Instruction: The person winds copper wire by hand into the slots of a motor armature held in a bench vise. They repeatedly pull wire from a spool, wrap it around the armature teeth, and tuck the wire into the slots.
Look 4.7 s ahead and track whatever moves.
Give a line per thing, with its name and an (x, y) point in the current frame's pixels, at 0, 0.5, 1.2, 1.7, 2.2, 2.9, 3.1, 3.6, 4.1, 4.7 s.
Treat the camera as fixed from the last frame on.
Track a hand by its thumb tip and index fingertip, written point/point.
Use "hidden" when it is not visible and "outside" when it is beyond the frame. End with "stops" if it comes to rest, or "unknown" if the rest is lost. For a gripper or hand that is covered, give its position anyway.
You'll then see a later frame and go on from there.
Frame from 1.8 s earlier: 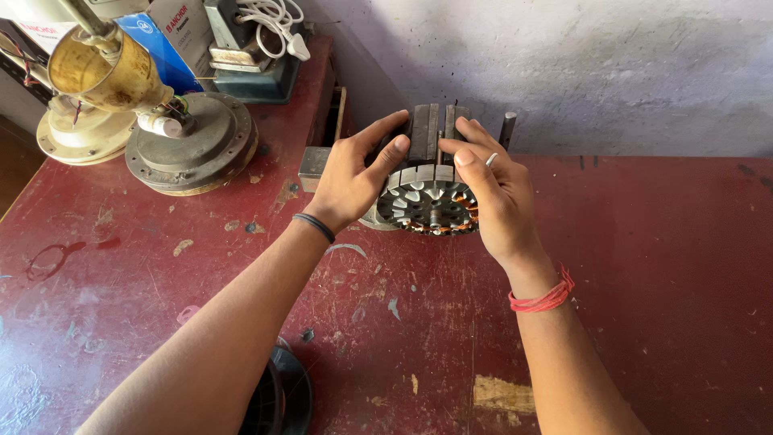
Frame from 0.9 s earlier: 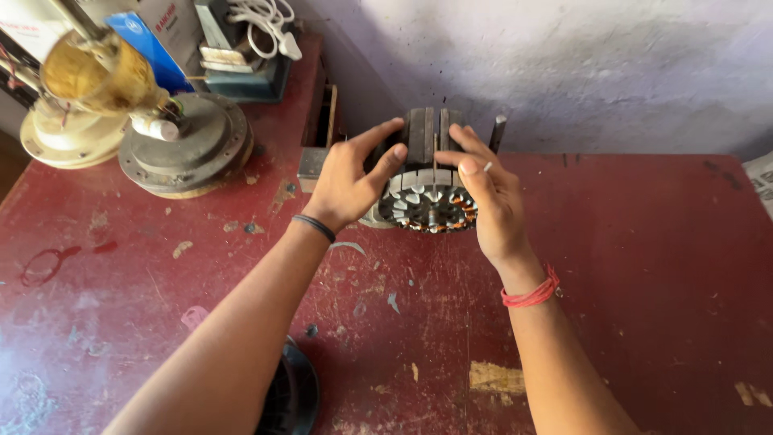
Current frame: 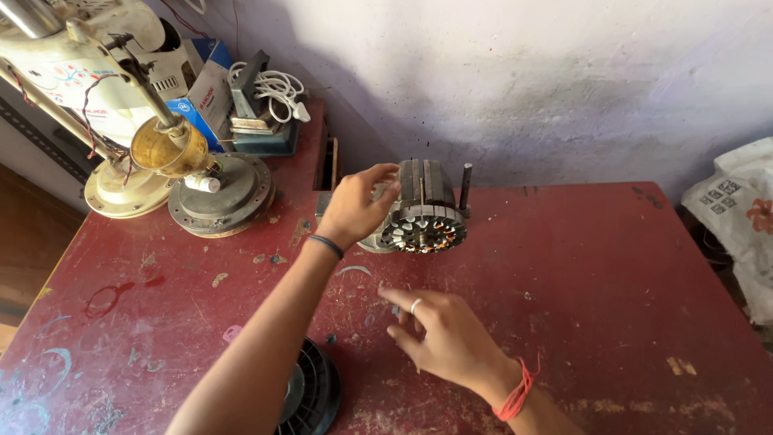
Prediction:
black spool of copper wire: (302, 389) (302, 389) (329, 320) (285, 324) (296, 342) (154, 371) (246, 367) (291, 397) stops
thin copper wire strand: hidden hidden hidden (423, 297) (445, 287) (569, 287) (581, 286) (568, 333) (567, 364) (457, 256)
left hand: (400, 183)/(397, 168) (300, 430)/(281, 308) (298, 354)/(272, 266) (188, 335)/(251, 292) (239, 354)/(247, 273) (110, 370)/(146, 296) (210, 381)/(206, 304) (327, 405)/(302, 299) (435, 237)/(441, 197) (431, 233)/(440, 201)
right hand: (394, 331)/(382, 292) (351, 389)/(339, 348) (397, 353)/(401, 329) (391, 383)/(386, 345) (488, 293)/(471, 298) (593, 287)/(581, 282) (609, 286)/(596, 282) (592, 328)/(579, 327) (580, 366)/(570, 367) (459, 249)/(468, 239)

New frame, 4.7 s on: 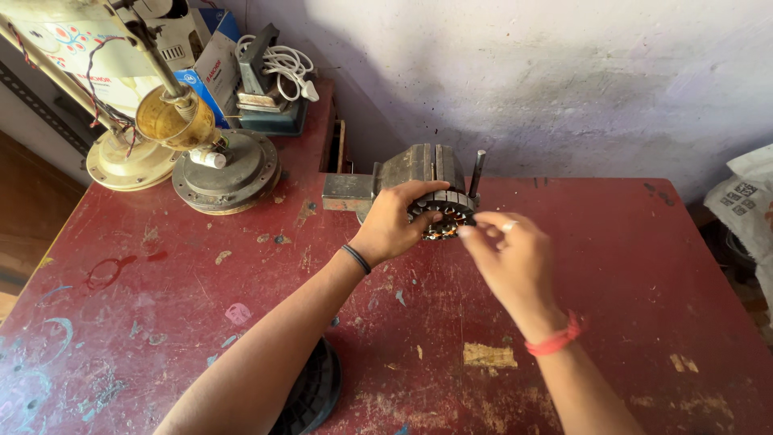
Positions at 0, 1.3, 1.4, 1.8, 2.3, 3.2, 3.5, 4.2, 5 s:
thin copper wire strand: (464, 239) (457, 204) (455, 198) (452, 198) (441, 215) (428, 218) (433, 227) (428, 247) (424, 288)
left hand: (438, 216)/(448, 182) (430, 214)/(449, 189) (428, 215)/(450, 191) (430, 218)/(447, 186) (417, 230)/(441, 175) (412, 229)/(434, 188) (411, 231)/(429, 190) (413, 221)/(426, 194) (432, 218)/(429, 195)
right hand: (467, 232)/(476, 222) (470, 187)/(473, 189) (467, 181)/(469, 183) (457, 186)/(459, 185) (446, 204)/(443, 201) (434, 214)/(433, 213) (440, 228)/(431, 231) (438, 239)/(431, 246) (426, 295)/(428, 320)

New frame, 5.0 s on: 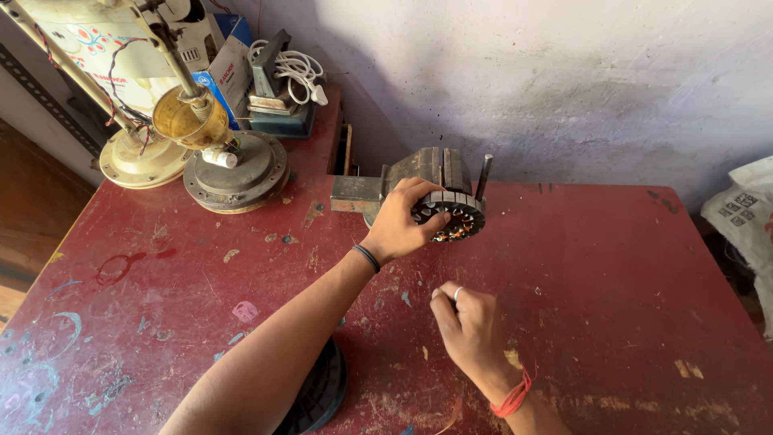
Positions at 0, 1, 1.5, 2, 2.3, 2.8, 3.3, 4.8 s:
thin copper wire strand: (437, 285) (416, 287) (439, 277) (448, 298) (438, 259) (455, 217) (453, 220) (450, 268)
left hand: (445, 217)/(442, 195) (432, 193)/(413, 190) (446, 269)/(437, 284) (454, 306)/(446, 326) (433, 259)/(435, 281) (456, 201)/(461, 231) (452, 205)/(453, 238) (457, 267)/(441, 296)
right hand: (438, 293)/(440, 318) (446, 221)/(473, 166) (452, 215)/(468, 180) (446, 229)/(449, 220) (453, 227)/(454, 220) (461, 216)/(476, 197) (461, 216)/(463, 187) (453, 225)/(447, 199)

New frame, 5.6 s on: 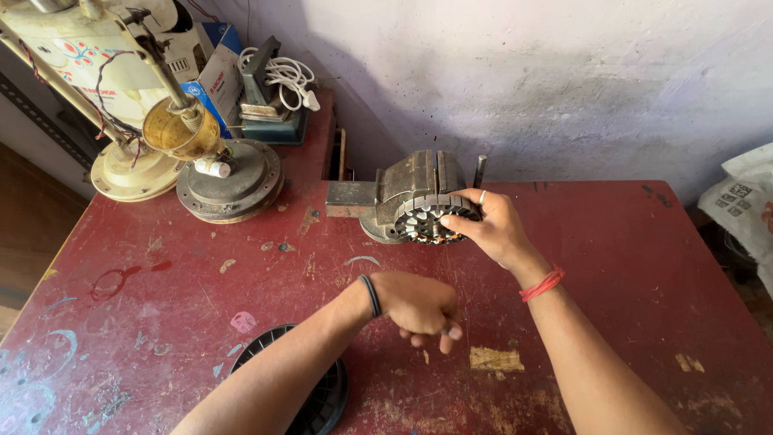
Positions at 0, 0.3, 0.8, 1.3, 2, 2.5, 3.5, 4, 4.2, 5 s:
thin copper wire strand: (455, 324) (465, 345) (469, 364) (452, 217) (449, 221) (455, 237) (466, 288) (462, 310) (465, 309) (467, 329)
left hand: (463, 334)/(441, 354) (474, 358)/(450, 377) (477, 380)/(456, 402) (447, 205)/(456, 239) (440, 210)/(454, 237) (449, 224)/(456, 253) (469, 286)/(459, 317) (470, 318)/(449, 344) (470, 318)/(448, 343) (471, 337)/(452, 362)
right hand: (445, 221)/(444, 201) (454, 230)/(461, 202) (446, 235)/(450, 224) (463, 223)/(462, 216) (459, 213)/(464, 188) (458, 214)/(453, 189) (449, 227)/(449, 204) (532, 201)/(546, 171) (631, 189)/(678, 166) (536, 241)/(526, 249)

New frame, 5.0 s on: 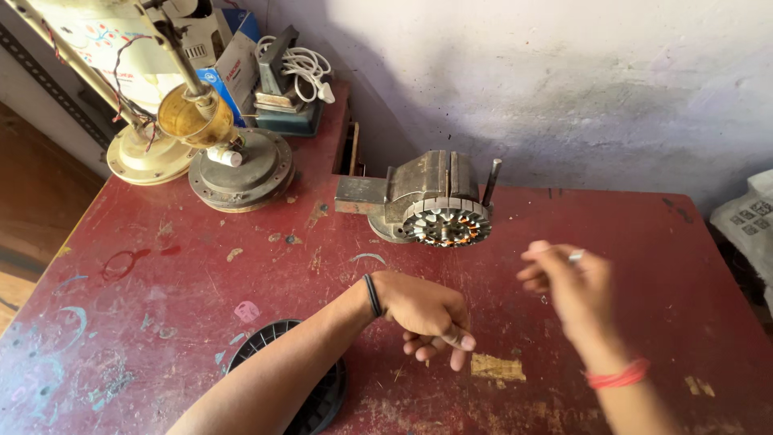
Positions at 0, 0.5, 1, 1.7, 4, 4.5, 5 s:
thin copper wire strand: (469, 336) (467, 255) (457, 290) (467, 269) (478, 280) (484, 340) (467, 228)
left hand: (473, 344)/(453, 368) (447, 337)/(445, 341) (452, 228)/(461, 243) (458, 258)/(466, 265) (477, 269)/(479, 286) (487, 344)/(483, 361) (464, 223)/(467, 247)
right hand: (544, 249)/(533, 257) (466, 259)/(459, 255) (459, 310)/(454, 306) (486, 260)/(495, 235) unknown

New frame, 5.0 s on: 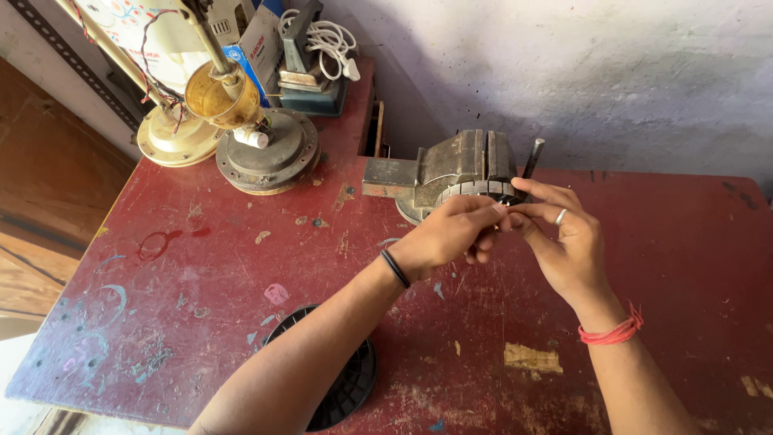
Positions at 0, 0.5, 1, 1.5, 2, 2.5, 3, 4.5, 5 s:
thin copper wire strand: (504, 215) (505, 215) (512, 225) (507, 232) (499, 233) (492, 234) (492, 250) (493, 275) (499, 292)
left hand: (500, 210)/(503, 236) (502, 206)/(496, 239) (511, 218)/(504, 248) (508, 229)/(496, 256) (497, 230)/(486, 259) (490, 229)/(477, 252) (490, 250)/(475, 276) (497, 278)/(474, 300) (505, 299)/(469, 308)
right hand: (514, 220)/(510, 210) (519, 207)/(528, 187) (512, 206)/(518, 172) (510, 209)/(514, 171) (504, 208)/(507, 171) (499, 208)/(499, 173) (496, 212)/(490, 184) (490, 213)/(499, 190) (500, 218)/(505, 190)

